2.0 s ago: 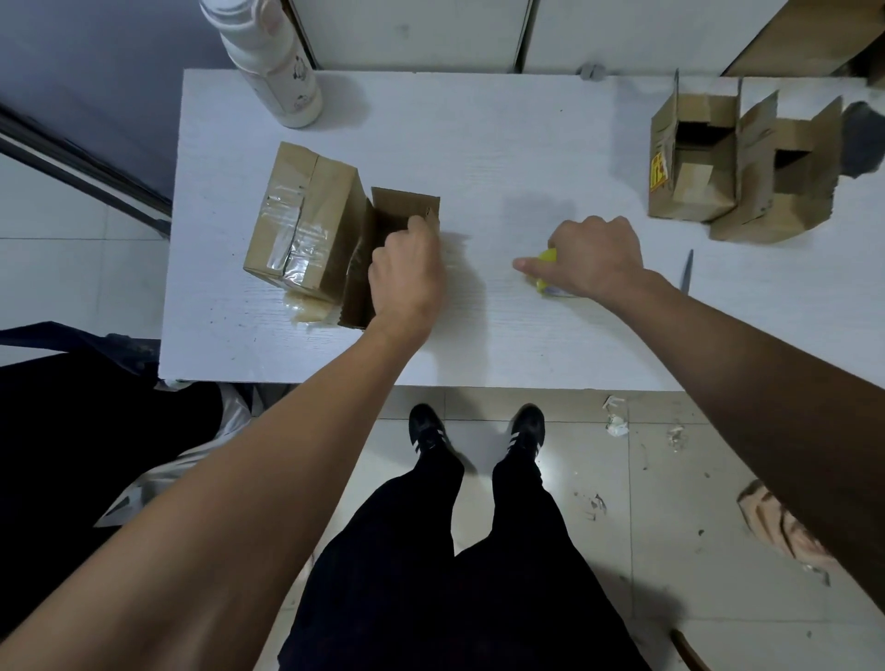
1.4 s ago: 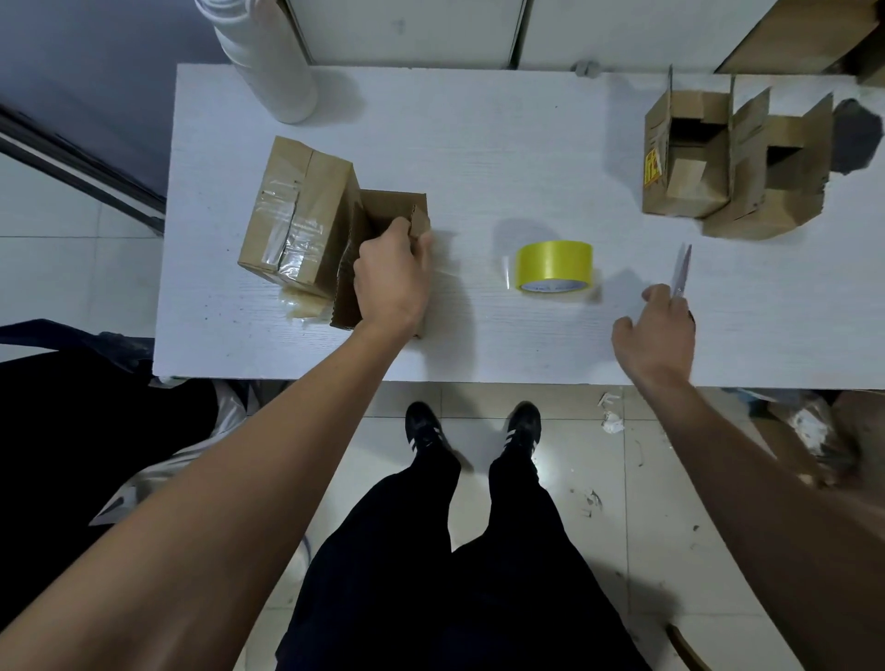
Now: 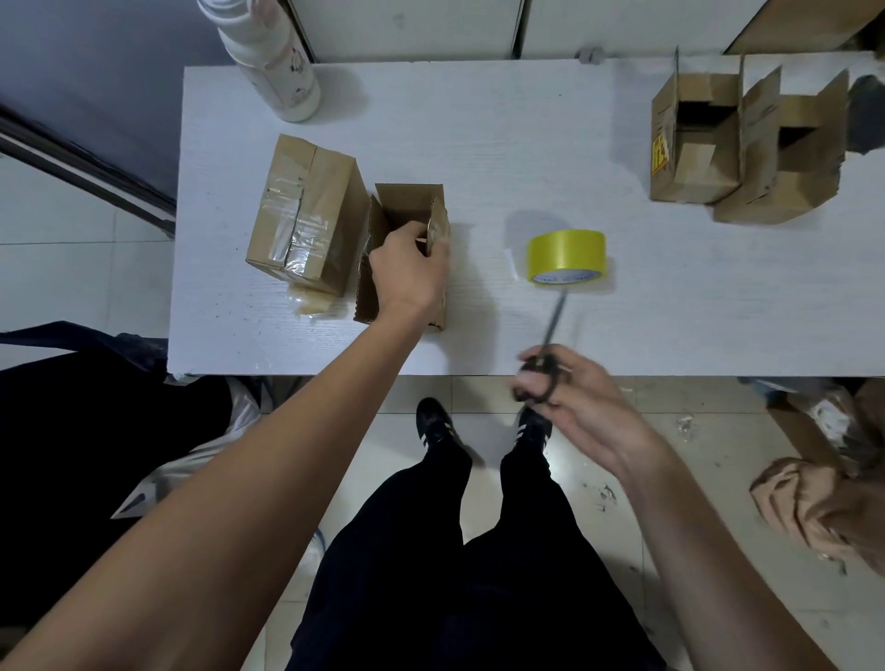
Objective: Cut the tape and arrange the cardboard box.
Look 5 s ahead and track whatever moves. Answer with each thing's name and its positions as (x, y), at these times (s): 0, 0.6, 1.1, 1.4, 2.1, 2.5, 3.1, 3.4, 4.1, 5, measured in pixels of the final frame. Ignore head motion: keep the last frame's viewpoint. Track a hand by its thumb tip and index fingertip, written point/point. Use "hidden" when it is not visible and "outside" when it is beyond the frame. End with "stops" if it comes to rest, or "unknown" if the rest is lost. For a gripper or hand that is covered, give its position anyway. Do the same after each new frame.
yellow tape roll: (566, 256) (566, 256) (566, 256) (566, 256) (566, 256) (566, 256) (566, 256) (566, 256) (554, 266) (479, 286)
black-handled scissors: (545, 356) (459, 286) (487, 317) (505, 380) (523, 355) (541, 360) (631, 349) (654, 309) hidden (626, 279)
left hand: (434, 236)/(439, 255) (427, 245)/(433, 264) (404, 231)/(413, 245) (428, 216)/(418, 231) (461, 245)/(423, 226) (545, 264)/(512, 267) (495, 292)/(503, 287) (495, 302)/(506, 291) (496, 308)/(516, 284) (414, 267)/(407, 272)
right hand: (518, 384)/(520, 360) (448, 296)/(448, 299) (472, 350)/(463, 310) (501, 415)/(489, 331) (517, 395)/(498, 317) (532, 396)/(505, 317) (597, 359)/(592, 360) (641, 327)/(656, 339) (536, 275)/(538, 236) (461, 251)/(500, 263)

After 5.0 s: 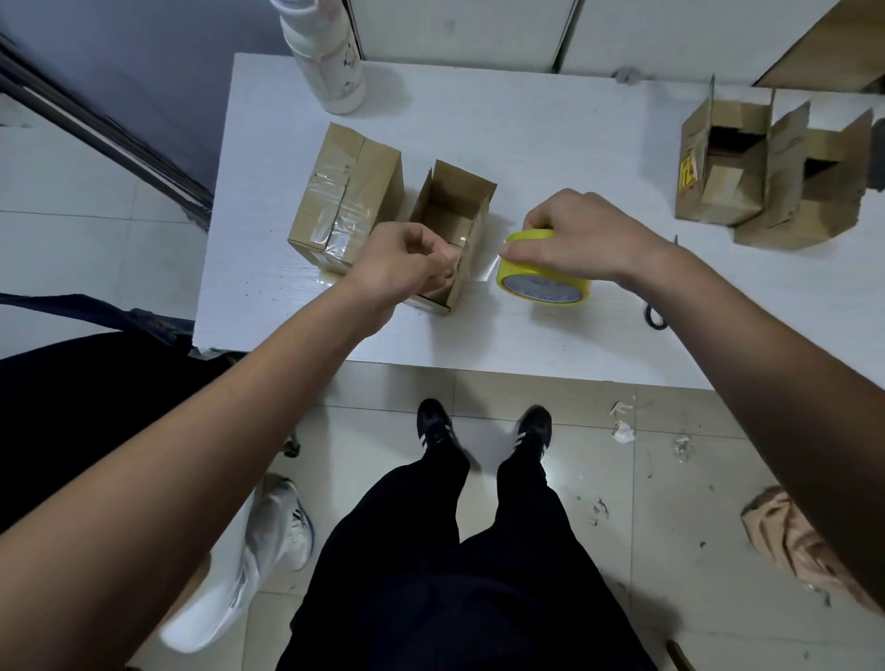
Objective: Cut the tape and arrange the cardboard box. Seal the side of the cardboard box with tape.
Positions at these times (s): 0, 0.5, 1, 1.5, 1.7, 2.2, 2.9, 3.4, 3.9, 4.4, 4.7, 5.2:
small cardboard box: (448, 235) (493, 244) (487, 244) (487, 244) (487, 244) (493, 242) (491, 245) (493, 252) (498, 242) (484, 239) (477, 237) (444, 221)
yellow tape roll: (543, 270) (567, 297) (580, 280) (658, 314) (662, 323) (606, 299) (599, 373) (559, 370) (554, 368) (557, 352) (583, 325) (601, 282)
left hand: (452, 259)/(445, 264) (486, 275)/(481, 273) (467, 241)/(468, 244) (451, 211)/(451, 215) (447, 236)/(465, 244) (459, 256)/(472, 256) (475, 265)/(487, 265) (478, 278)/(491, 276) (513, 256)/(469, 283) (499, 271)/(472, 281) (487, 250)/(458, 274) (463, 226)/(449, 261)
right hand: (501, 247)/(537, 262) (533, 283)/(569, 276) (571, 280)/(594, 304) (583, 273)/(656, 309) (586, 281)/(593, 278) (543, 270)/(530, 266) (566, 365)/(530, 343) (501, 300)/(516, 365) (493, 293)/(512, 351) (503, 319)/(511, 337) (525, 298)/(554, 316) (549, 262)/(584, 274)

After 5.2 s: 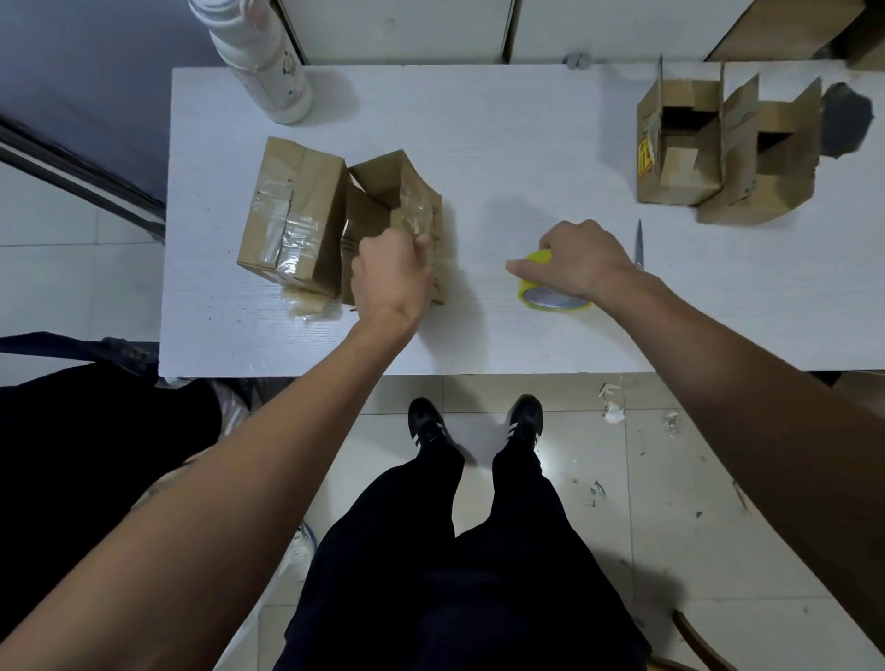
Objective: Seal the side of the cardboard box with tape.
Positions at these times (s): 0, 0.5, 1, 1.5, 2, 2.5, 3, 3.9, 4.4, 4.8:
small cardboard box: (396, 231) (380, 230) (386, 231) (388, 232) (389, 232) (390, 233) (392, 232) (381, 226) stops
black-handled scissors: (639, 259) (639, 259) (638, 271) (642, 287) (601, 303) (452, 357) (455, 328) (489, 333) (646, 310) (623, 304)
left hand: (419, 232)/(408, 269) (410, 239)/(399, 258) (413, 255)/(406, 274) (414, 254)/(407, 268) (412, 255)/(405, 274) (414, 257)/(408, 276) (417, 254)/(412, 271) (406, 249)/(404, 259) (406, 246)/(400, 257) (424, 256)/(405, 258)
right hand: (512, 259)/(549, 268) (503, 267)/(540, 268) (625, 305)/(644, 292) (625, 309)/(658, 288) (584, 333)/(572, 307) (426, 374)/(429, 363) (429, 344)/(434, 335) (468, 353)/(463, 330) (625, 324)/(635, 328) (616, 329)/(638, 325)

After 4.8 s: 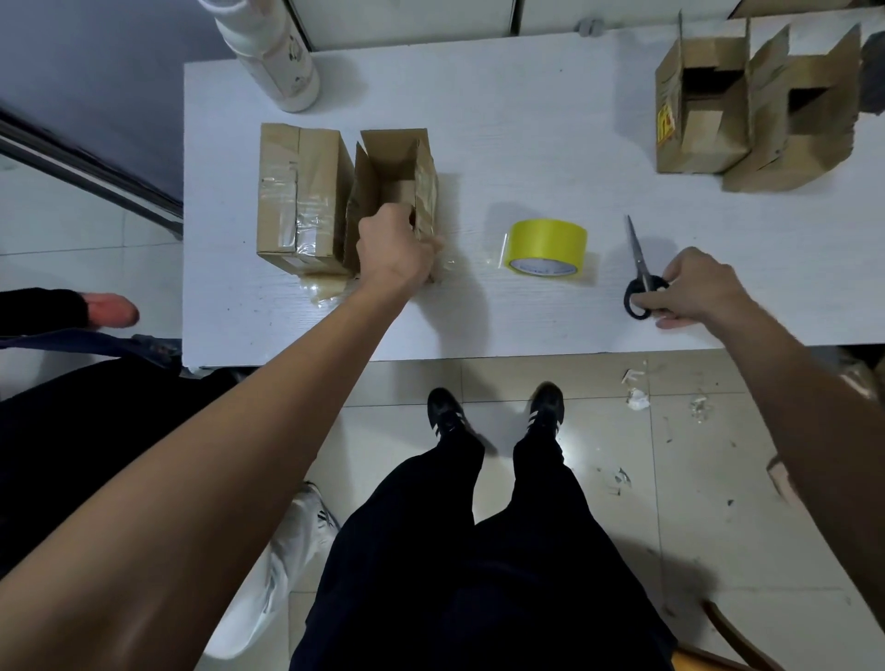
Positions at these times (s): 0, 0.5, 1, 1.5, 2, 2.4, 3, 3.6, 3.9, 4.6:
small cardboard box: (394, 205) (403, 201) (412, 196) (403, 200) (400, 209) (395, 204) (407, 222) (393, 222) (396, 223) (389, 225)
black-handled scissors: (643, 274) (633, 236) (633, 236) (633, 236) (633, 236) (633, 236) (633, 236) (633, 236) (633, 236) (643, 277)
left hand: (436, 238)/(417, 241) (419, 241)/(420, 247) (415, 248)/(424, 234) (430, 240)/(423, 235) (422, 247)/(421, 237) (416, 247)/(414, 232) (436, 263)/(430, 250) (412, 258)/(415, 248) (416, 267)/(415, 256) (408, 268)/(410, 261)
right hand: (637, 307)/(661, 302) (456, 253)/(463, 245) (475, 254)/(489, 256) (461, 252)/(498, 247) (474, 260)/(503, 249) (458, 274)/(491, 255) (461, 251)/(485, 252) (494, 244)/(470, 229) (516, 245)/(492, 216) (641, 299)/(657, 285)

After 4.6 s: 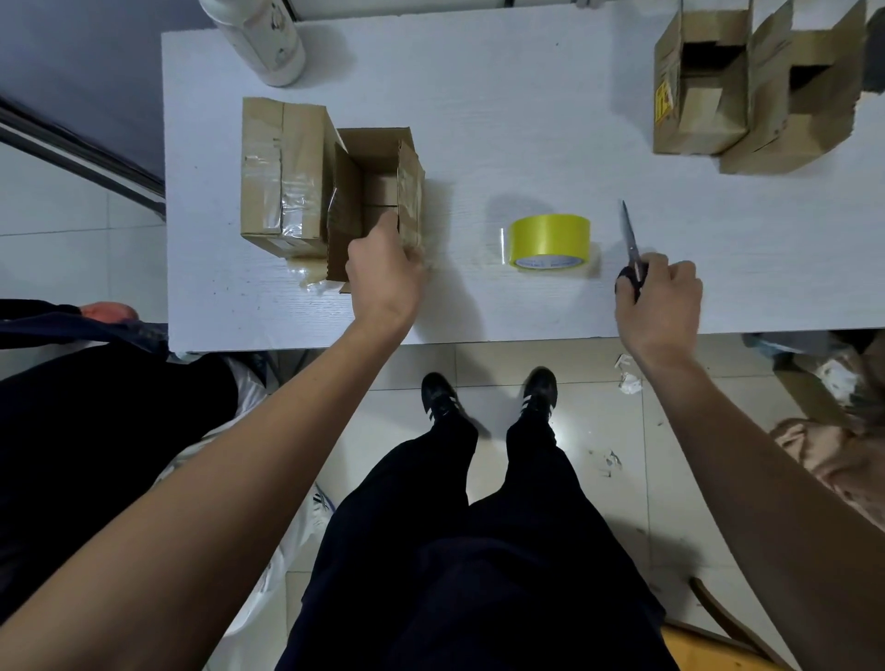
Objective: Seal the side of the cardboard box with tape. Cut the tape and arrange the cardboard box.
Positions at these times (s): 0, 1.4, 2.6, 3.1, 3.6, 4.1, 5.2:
small cardboard box: (378, 206) (379, 209) (372, 203) (395, 214) stops
black-handled scissors: (635, 260) (448, 330) (471, 340) (577, 369) (603, 291) (659, 357) (642, 238)
left hand: (398, 251)/(400, 244) (402, 251)/(401, 245) (390, 244)/(392, 234) (401, 264)/(407, 251) (492, 251)/(471, 180) (538, 273)/(544, 226) (533, 263)/(495, 176)
right hand: (634, 283)/(650, 269) (433, 351)/(432, 332) (462, 371)/(448, 321) (565, 412)/(553, 390) (599, 338)/(573, 251) (662, 411)/(618, 310) (543, 255)/(517, 236)

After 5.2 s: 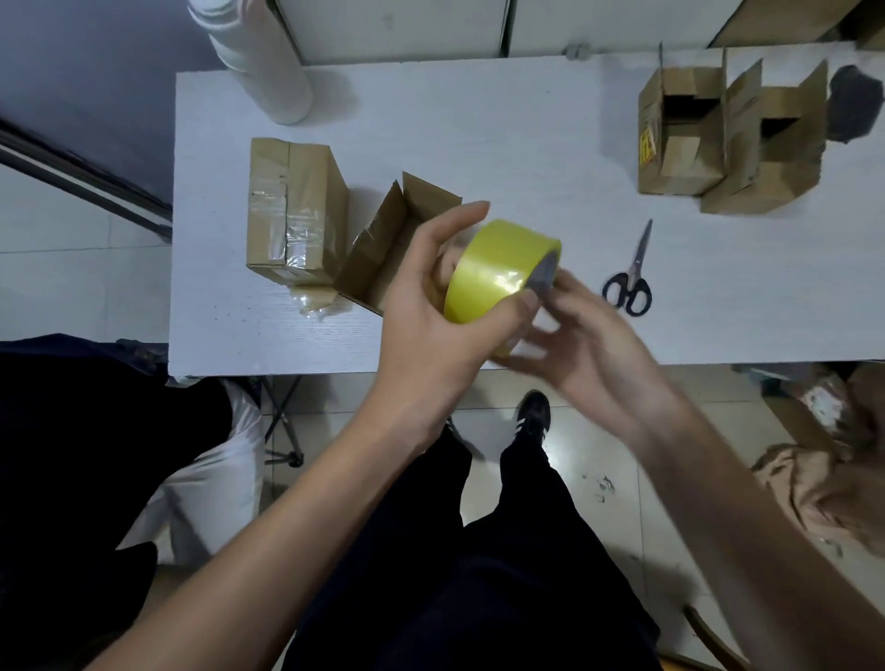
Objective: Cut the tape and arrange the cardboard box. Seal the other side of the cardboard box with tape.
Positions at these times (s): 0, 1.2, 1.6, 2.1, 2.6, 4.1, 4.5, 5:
small cardboard box: (394, 244) (394, 244) (394, 244) (417, 250) (408, 263) (424, 267) (427, 271) (463, 296)
yellow tape roll: (502, 274) (443, 466) (464, 416) (462, 342) (454, 274) (458, 283) stops
left hand: (524, 305)/(489, 225) (440, 359)/(450, 365) (417, 352)/(429, 348) (400, 288)/(395, 263) (431, 322)/(439, 270) (424, 278)/(438, 234) (431, 273)/(440, 242) (482, 316)/(473, 301)
right hand: (534, 294)/(510, 274) (447, 417)/(448, 410) (469, 393)/(459, 386) (433, 315)/(419, 248) (452, 197)/(435, 211) (479, 259)/(461, 212) (473, 261)/(462, 220) (494, 257)/(486, 237)

